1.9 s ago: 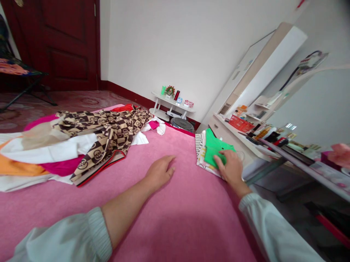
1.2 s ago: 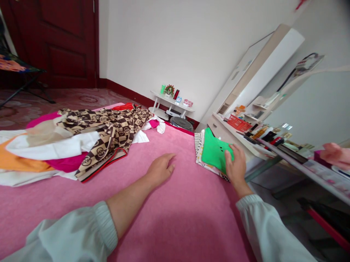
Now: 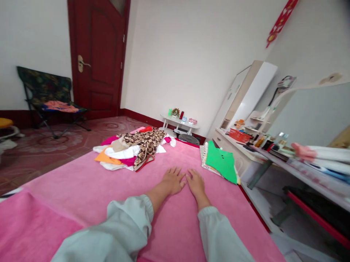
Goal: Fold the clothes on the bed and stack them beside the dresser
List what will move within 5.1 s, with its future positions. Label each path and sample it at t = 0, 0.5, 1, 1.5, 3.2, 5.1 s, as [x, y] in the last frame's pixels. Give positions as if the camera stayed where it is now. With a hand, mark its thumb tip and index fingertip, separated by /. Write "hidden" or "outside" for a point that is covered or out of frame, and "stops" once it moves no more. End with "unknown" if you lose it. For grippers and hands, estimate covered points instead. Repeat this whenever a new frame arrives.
brown and beige checkered dress with red trim: [147, 143] [147, 143] [145, 139] [146, 141] [192, 176] [165, 205]
left hand: [186, 182]/[185, 174] [167, 165]/[170, 160] [147, 154]/[148, 145] [148, 158]/[153, 152] [177, 180]/[177, 166] [176, 190]/[190, 191]
right hand: [187, 176]/[187, 171] [188, 177]/[187, 173] [188, 177]/[186, 173] [188, 177]/[187, 173] [232, 165]/[236, 169] [193, 164]/[195, 160]

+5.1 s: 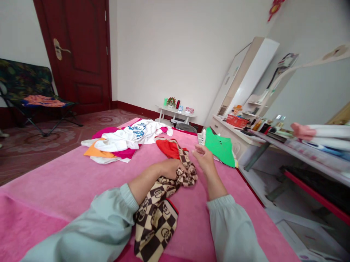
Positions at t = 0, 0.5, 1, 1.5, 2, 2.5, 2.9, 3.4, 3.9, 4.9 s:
brown and beige checkered dress with red trim: [164, 193] [168, 188] [179, 163] [176, 154] [170, 170] [167, 172] [179, 151] [181, 148] [174, 168] [185, 147]
left hand: [175, 177]/[189, 177] [178, 167]/[192, 168] [177, 174]/[173, 158] [149, 144]/[152, 140] [152, 138]/[154, 134] [156, 136]/[158, 134] [147, 134]/[149, 127] [145, 117]/[147, 112] [158, 162]/[159, 150] [165, 143]/[165, 136]
right hand: [191, 151]/[194, 146] [202, 155]/[203, 154] [218, 155]/[227, 153] [204, 164]/[200, 162] [188, 158]/[192, 151] [172, 165]/[172, 163] [216, 145]/[214, 146] [226, 138]/[228, 137] [196, 169]/[203, 159] unknown

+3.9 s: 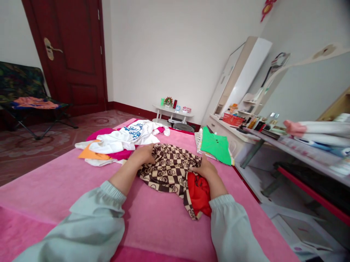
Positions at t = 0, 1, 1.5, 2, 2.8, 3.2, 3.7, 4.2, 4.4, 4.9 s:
brown and beige checkered dress with red trim: [171, 167] [181, 146] [179, 147] [184, 150] [179, 147] [178, 146] [174, 153] [176, 169] [178, 167] [172, 168]
left hand: [155, 162]/[155, 150] [161, 143]/[161, 136] [171, 166]/[180, 160] [183, 172]/[188, 169] [165, 153]/[165, 149] [167, 163]/[167, 157] [130, 179]/[143, 179] unknown

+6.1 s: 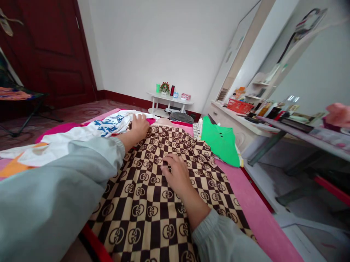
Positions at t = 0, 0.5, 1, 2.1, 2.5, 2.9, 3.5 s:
brown and beige checkered dress with red trim: [161, 178] [161, 180] [158, 177] [165, 178] [171, 180] [161, 179] [165, 179]
left hand: [146, 127]/[148, 124] [153, 149]/[150, 140] [154, 149]/[151, 141] [155, 150]/[153, 142] [155, 150]/[153, 142] [154, 150]/[154, 144] [160, 132]/[157, 128]
right hand: [164, 167]/[162, 160] [187, 156]/[185, 149] [176, 164]/[179, 164] [183, 154]/[188, 154] [226, 143]/[233, 137] [167, 154]/[171, 148] [170, 152]/[169, 156]

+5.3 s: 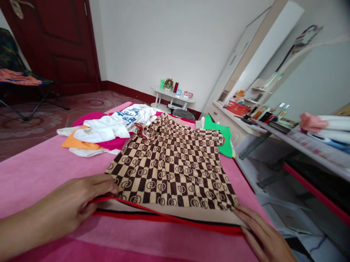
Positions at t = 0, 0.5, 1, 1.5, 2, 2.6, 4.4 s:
brown and beige checkered dress with red trim: [172, 162] [171, 166] [162, 167] [161, 168] [162, 164] [166, 162] hidden
right hand: [244, 235]/[234, 214] [253, 226]/[248, 225] [169, 158]/[165, 158] [167, 156]/[164, 157] [167, 156]/[163, 156] [172, 147]/[170, 143] unknown

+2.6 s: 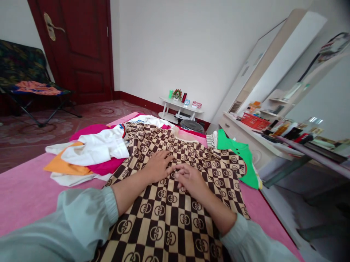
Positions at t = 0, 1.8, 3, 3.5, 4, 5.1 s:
brown and beige checkered dress with red trim: [171, 193] hidden [160, 194] [160, 194] [164, 186] [177, 205]
left hand: [174, 166]/[175, 156] [173, 160]/[171, 150] [167, 158]/[169, 150] [154, 149]/[158, 143] [134, 131]/[126, 128] [155, 175]/[155, 157]

